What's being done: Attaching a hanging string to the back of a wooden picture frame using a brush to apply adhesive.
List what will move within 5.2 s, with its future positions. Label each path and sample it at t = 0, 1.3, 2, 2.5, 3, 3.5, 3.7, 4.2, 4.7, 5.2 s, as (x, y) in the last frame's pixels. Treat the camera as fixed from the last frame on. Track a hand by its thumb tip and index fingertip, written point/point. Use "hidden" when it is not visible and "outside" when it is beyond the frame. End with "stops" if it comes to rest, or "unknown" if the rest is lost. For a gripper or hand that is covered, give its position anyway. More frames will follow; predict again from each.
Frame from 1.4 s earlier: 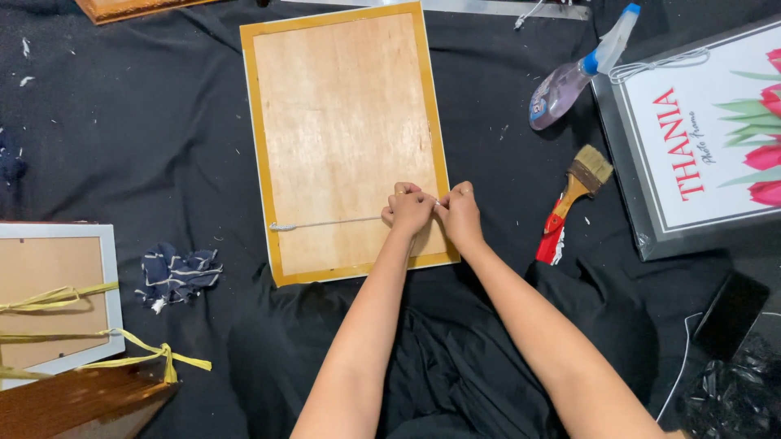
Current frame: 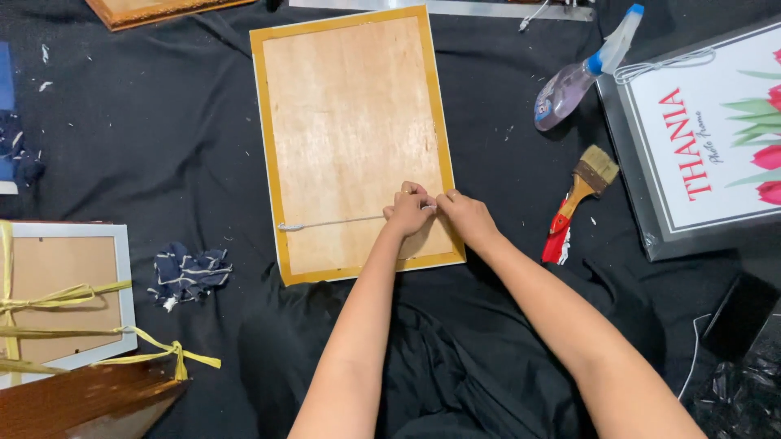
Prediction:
left hand: (435, 211)/(436, 207) (426, 209)/(425, 207) (431, 211)/(426, 206) (433, 212)/(425, 197) (441, 210)/(434, 205) (429, 220)/(419, 208) (421, 212)/(419, 205) (431, 211)/(427, 205) (435, 212)/(436, 205) (409, 216)/(404, 215)
right hand: (443, 214)/(445, 207) (441, 205)/(444, 208) (446, 203)/(447, 206) (447, 202)/(449, 207) (447, 203)/(450, 207) (447, 203)/(449, 206) (447, 203)/(449, 207) (447, 202)/(450, 206) (447, 205)/(449, 208) (439, 218)/(428, 201)

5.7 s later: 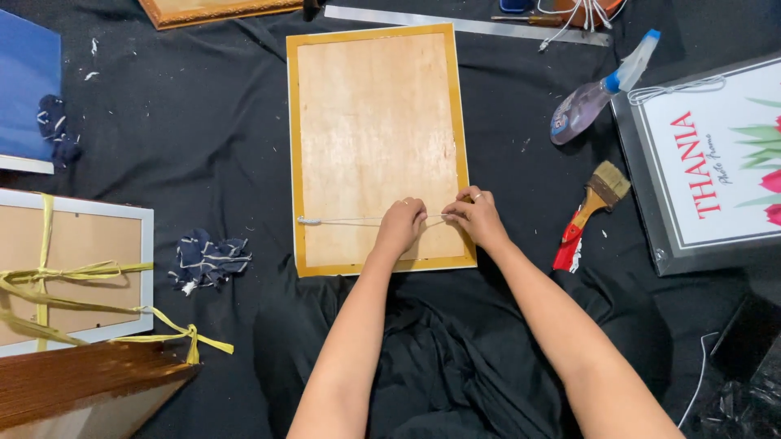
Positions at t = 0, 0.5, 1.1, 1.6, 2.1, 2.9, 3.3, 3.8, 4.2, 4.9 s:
white hanging string: (376, 224) (381, 220) (392, 184) (393, 188) (390, 216) (357, 288) (330, 322) (346, 302) (346, 305) (351, 297)
left hand: (426, 214)/(422, 216) (426, 226)/(424, 211) (458, 214)/(455, 211) (462, 209)/(453, 210) (412, 231)/(405, 221) (402, 246)/(405, 244) (413, 233)/(416, 234) (408, 235)/(408, 233) (406, 233)/(407, 232) (397, 234)/(397, 236)
right hand: (446, 219)/(446, 213) (466, 220)/(467, 195) (463, 209)/(466, 212) (469, 207)/(466, 213) (475, 203)/(479, 204) (436, 273)/(435, 211) (445, 263)/(427, 219) (439, 259)/(423, 226) (436, 263)/(422, 225) (444, 259)/(423, 226)

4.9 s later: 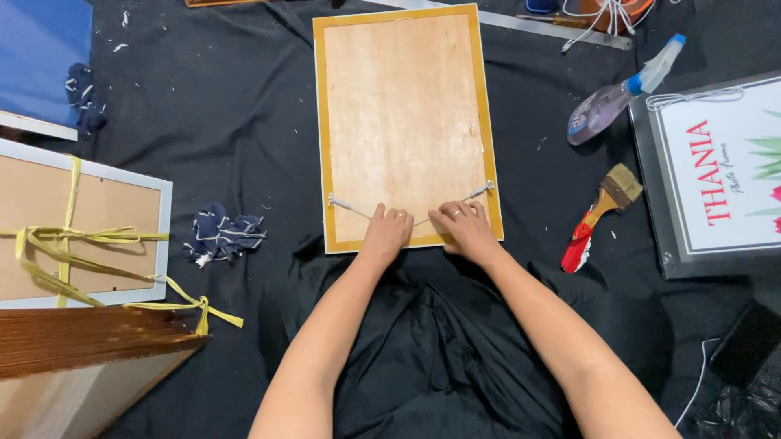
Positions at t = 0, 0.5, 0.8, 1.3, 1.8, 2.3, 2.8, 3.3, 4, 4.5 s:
wooden picture frame with yellow taped border: (404, 128) (407, 126) (415, 129) (437, 146) (429, 146) (383, 127) (391, 138) (416, 140) (428, 155) (428, 141)
white hanging string: (411, 224) (489, 138) stops
paintbrush with red-tipped wooden handle: (613, 196) (613, 196) (613, 196) (613, 196) (613, 196) (613, 196) (613, 196) (613, 196) (613, 196) (637, 187)
left hand: (406, 221)/(405, 224) (338, 188)/(312, 189) (346, 180)/(334, 185) (396, 179)/(384, 184) (403, 189)/(394, 182) (398, 194)/(383, 191) (403, 194)/(391, 193) (357, 181)/(350, 195) (390, 217)/(390, 230) (390, 193)/(374, 206)
right hand: (449, 249)/(432, 214) (494, 200)/(503, 199) (502, 197)/(513, 202) (544, 184)/(557, 194) (550, 189)/(572, 187) (515, 192)/(513, 199) (492, 192)/(522, 191) (521, 184)/(547, 176) (570, 178)/(571, 177) (612, 203)/(640, 193)

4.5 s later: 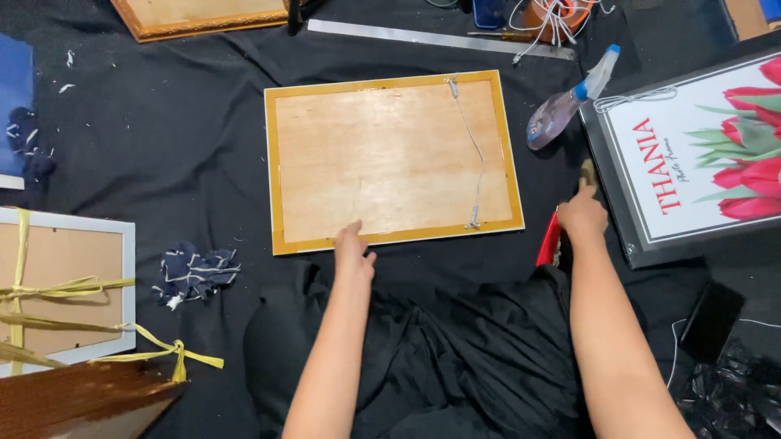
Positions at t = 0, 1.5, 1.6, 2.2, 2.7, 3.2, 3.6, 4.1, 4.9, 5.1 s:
paintbrush with red-tipped wooden handle: (587, 189) (441, 192) (471, 183) (487, 190) (488, 187) (486, 188) (490, 187) (494, 185) (279, 233) (324, 229)
left hand: (358, 216)/(343, 229) (346, 203)/(345, 199) (386, 211)/(386, 206) (433, 238)/(426, 224) (392, 207)/(390, 211) (433, 254)/(427, 229) (433, 234)/(429, 238) (367, 187)/(378, 195) (243, 196)/(258, 195) (283, 201)/(284, 201)
right hand: (567, 204)/(591, 192) (479, 197)/(477, 189) (510, 193)/(504, 187) (520, 198)/(517, 198) (522, 196)/(518, 196) (521, 195)/(516, 195) (520, 196)/(516, 196) (513, 192)/(509, 195) (301, 223)/(304, 226) (343, 219)/(347, 219)

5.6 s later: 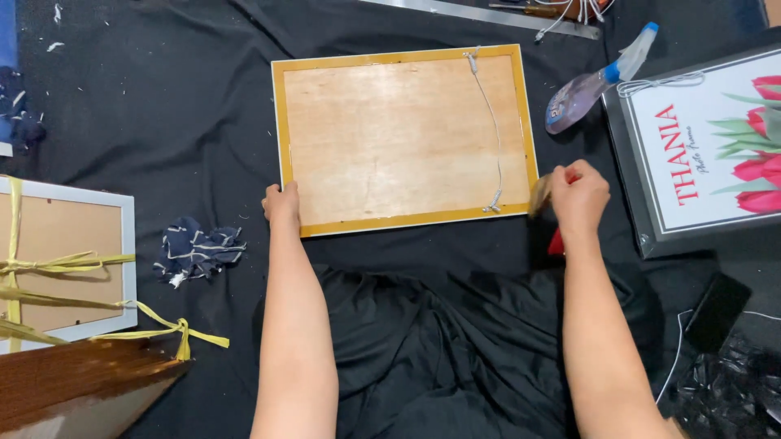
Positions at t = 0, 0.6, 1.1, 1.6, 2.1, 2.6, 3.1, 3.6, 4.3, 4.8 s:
paintbrush with red-tipped wooden handle: (545, 190) (547, 185) (357, 194) (388, 164) (520, 145) (303, 143) (433, 109) (500, 86) (326, 78) (374, 54)
left hand: (292, 183)/(277, 187) (293, 182)/(280, 189) (260, 166)/(270, 173) (259, 176)/(250, 174) (283, 166)/(274, 171) (271, 154)/(277, 164) (305, 167)/(278, 165) (308, 167)/(281, 164) (321, 171)/(284, 165) (325, 176)/(282, 165)
right hand: (561, 171)/(566, 182) (552, 168)/(559, 179) (348, 186)/(354, 191) (398, 145)/(403, 148) (517, 137)/(527, 142) (302, 131)/(310, 137) (448, 98)/(450, 93) (504, 77)/(508, 77) (314, 74)/(325, 75) (381, 33)/(386, 39)

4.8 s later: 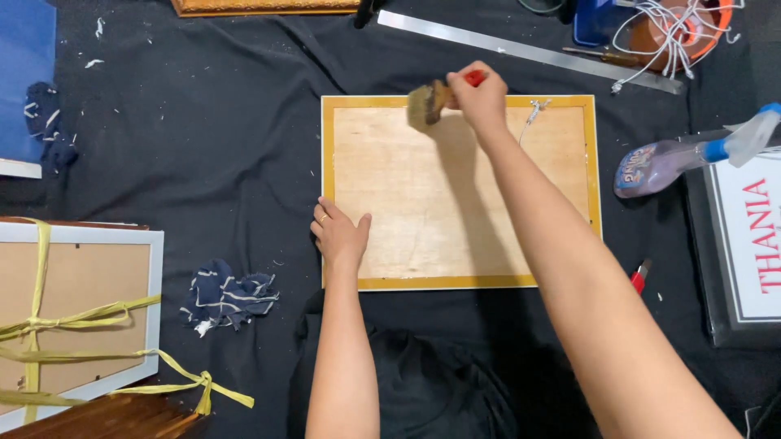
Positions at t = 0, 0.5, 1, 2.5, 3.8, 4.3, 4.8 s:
paintbrush with red-tipped wooden handle: (439, 98) (603, 109) (557, 100) (601, 103) (619, 285) (601, 149) (595, 147)
left hand: (365, 217)/(320, 201) (361, 219)/(316, 202) (364, 217)/(317, 201) (362, 220)/(318, 202) (346, 224)/(330, 217) (346, 221)/(334, 218) (349, 223)/(337, 220)
right hand: (452, 76)/(456, 83) (614, 84)/(623, 91) (566, 74)/(575, 84) (602, 110)/(609, 102) (623, 286)/(622, 275) (602, 149)/(606, 136) (593, 165)/(599, 153)

